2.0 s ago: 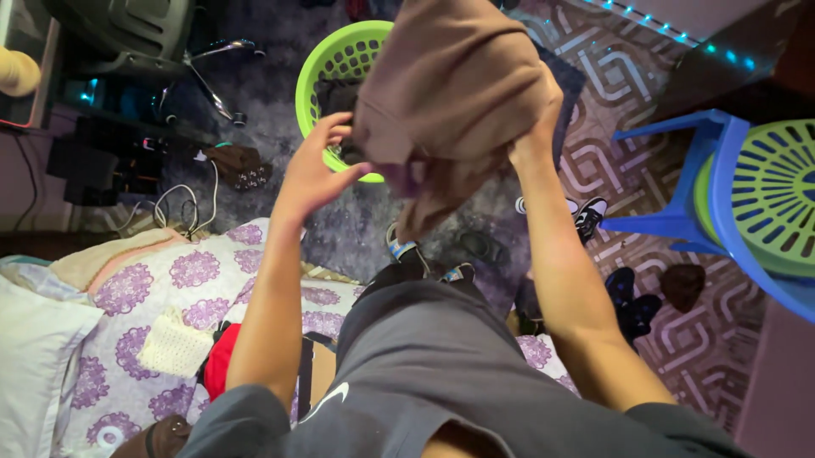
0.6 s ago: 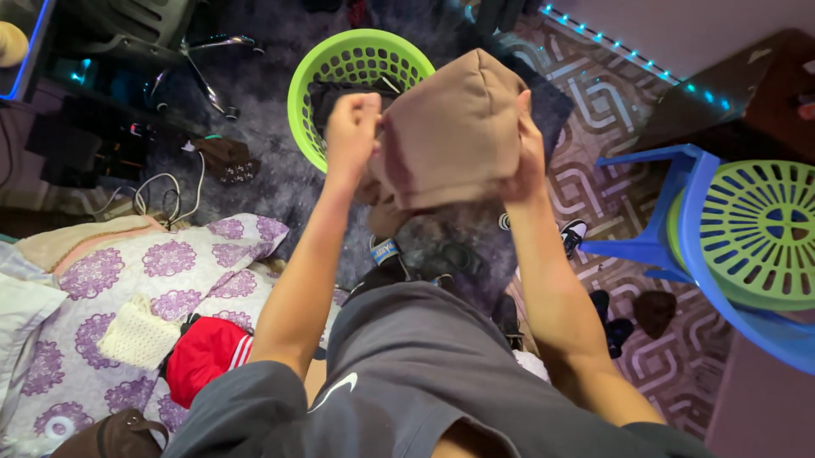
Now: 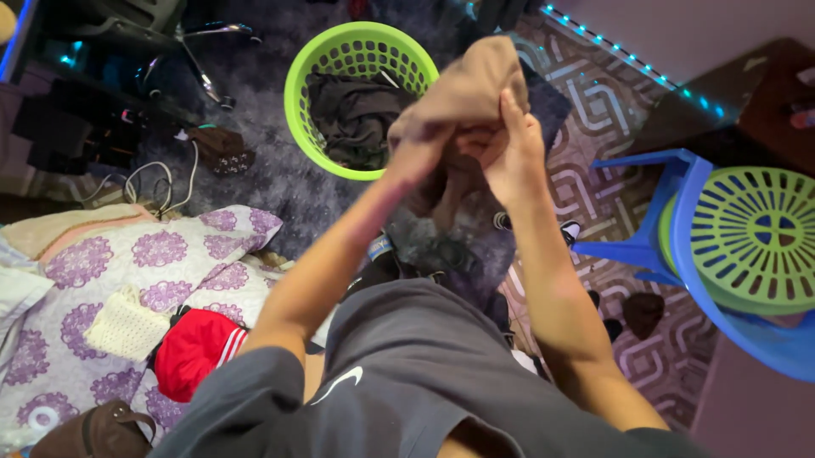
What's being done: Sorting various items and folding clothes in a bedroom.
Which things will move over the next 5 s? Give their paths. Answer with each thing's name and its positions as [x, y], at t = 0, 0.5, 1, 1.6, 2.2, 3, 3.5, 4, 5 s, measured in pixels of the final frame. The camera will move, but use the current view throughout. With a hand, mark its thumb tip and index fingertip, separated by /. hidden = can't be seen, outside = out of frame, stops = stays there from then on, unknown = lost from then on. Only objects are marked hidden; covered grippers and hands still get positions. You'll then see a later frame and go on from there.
brown garment: [461, 112] [540, 116] [465, 185] [462, 160] [409, 126] [393, 146] [357, 105] [379, 92] [380, 104]
right hand: [515, 95]/[488, 99] [586, 90]/[564, 80] [553, 81]/[527, 78] [513, 88]/[494, 92] [493, 158]/[478, 162] [425, 128]/[415, 125] [434, 95]/[417, 97] [422, 69]/[416, 77] [390, 133]/[377, 95]

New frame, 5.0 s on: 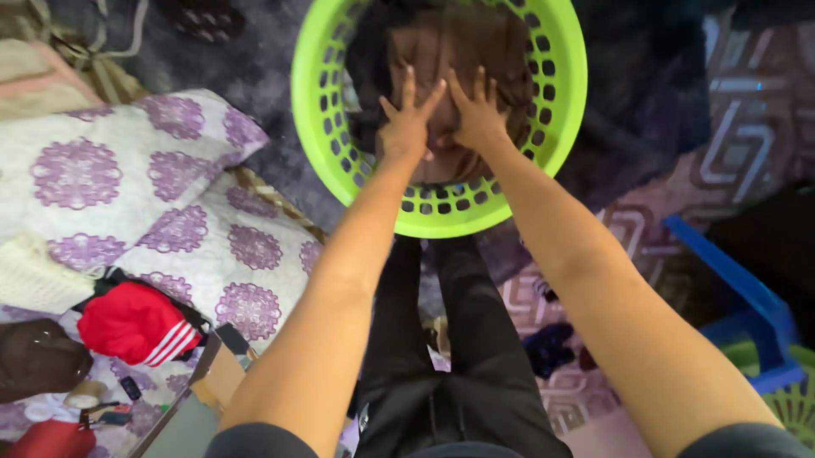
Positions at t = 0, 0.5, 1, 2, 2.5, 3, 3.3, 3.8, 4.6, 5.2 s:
brown garment: [448, 89] [464, 92] [448, 104] stops
left hand: [424, 158]/[442, 80] [418, 173]/[437, 134] [353, 267]/[354, 252] [736, 322]/[704, 221] outside outside unknown
right hand: [442, 148]/[451, 71] [447, 174]/[444, 117] [420, 209]/[415, 189] [680, 256]/[615, 224] outside outside unknown

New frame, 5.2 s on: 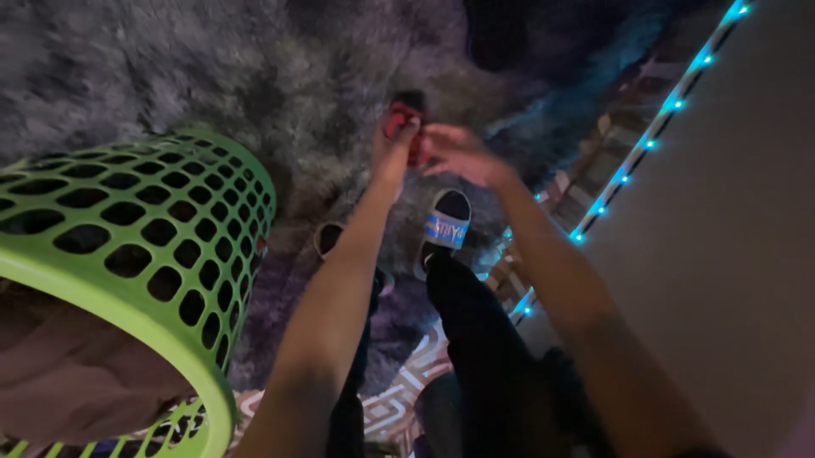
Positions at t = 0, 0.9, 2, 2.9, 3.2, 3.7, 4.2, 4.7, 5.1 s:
red and black patterned sock: [406, 125] [375, 182] hidden hidden hidden hidden hidden hidden hidden
black dimpled hair sponge: [497, 31] [452, 75] hidden hidden outside outside outside outside outside
left hand: [414, 121]/[405, 107] [373, 168]/[375, 168] unknown
right hand: [428, 143]/[422, 132] [444, 120]/[454, 100] unknown

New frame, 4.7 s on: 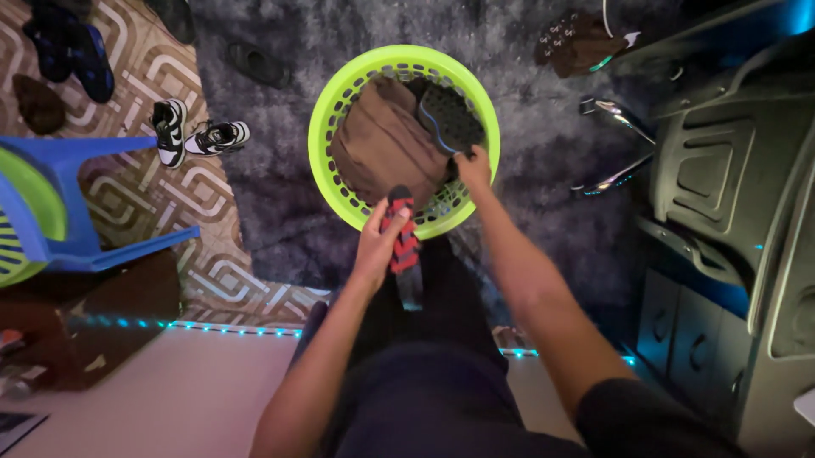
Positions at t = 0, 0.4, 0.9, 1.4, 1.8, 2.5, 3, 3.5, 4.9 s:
red and black patterned sock: [402, 233] [408, 236] [423, 213] [449, 210] [432, 216] [454, 189] [446, 182] [432, 198] hidden
black dimpled hair sponge: [450, 120] [448, 118] [445, 120] [448, 118] [448, 118] [448, 118] [448, 118] [433, 112] outside
left hand: [404, 213]/[404, 202] [409, 218]/[409, 213] [405, 191]/[418, 190] [427, 181]/[421, 167] [382, 187]/[392, 188] [431, 208]/[427, 195] [420, 208]/[423, 202] [385, 216]/[385, 205] outside/[2, 323]
right hand: [455, 151]/[473, 142] [447, 146]/[465, 139] [433, 147]/[443, 141] [453, 182]/[441, 181] [479, 170]/[463, 170] [443, 191]/[446, 174] [453, 165]/[452, 168] [440, 123]/[451, 122] outside

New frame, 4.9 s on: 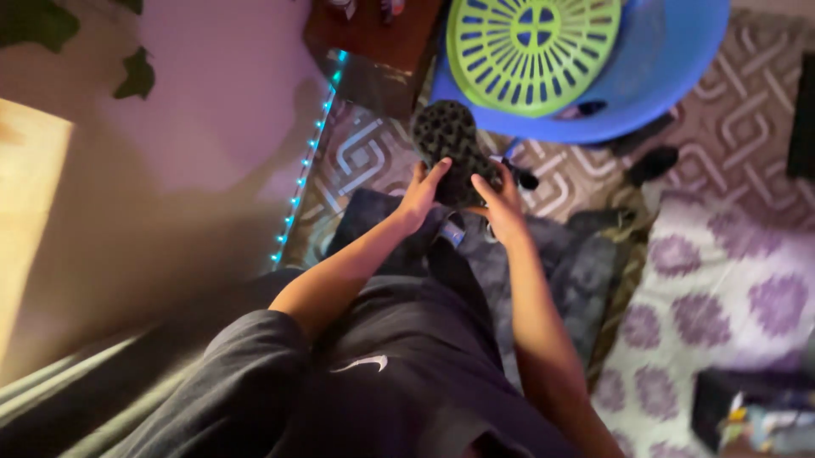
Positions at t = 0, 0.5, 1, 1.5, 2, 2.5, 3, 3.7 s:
black dimpled hair sponge: [453, 153] [414, 85] [363, 52] [358, 45] [360, 36] [359, 37] [359, 19] [369, 23]
left hand: [444, 162]/[440, 159] [409, 91]/[385, 102] [360, 60]/[345, 72] [357, 53]/[344, 64] [357, 42]/[346, 51] [359, 51]/[327, 54] [378, 38]/outside outside
right hand: [478, 178]/[486, 161] [443, 83]/[443, 78] [389, 60]/[398, 55] [391, 57]/[397, 51] [393, 53]/[395, 50] [407, 67]/[408, 67] [394, 64]/[398, 60] [410, 10]/outside

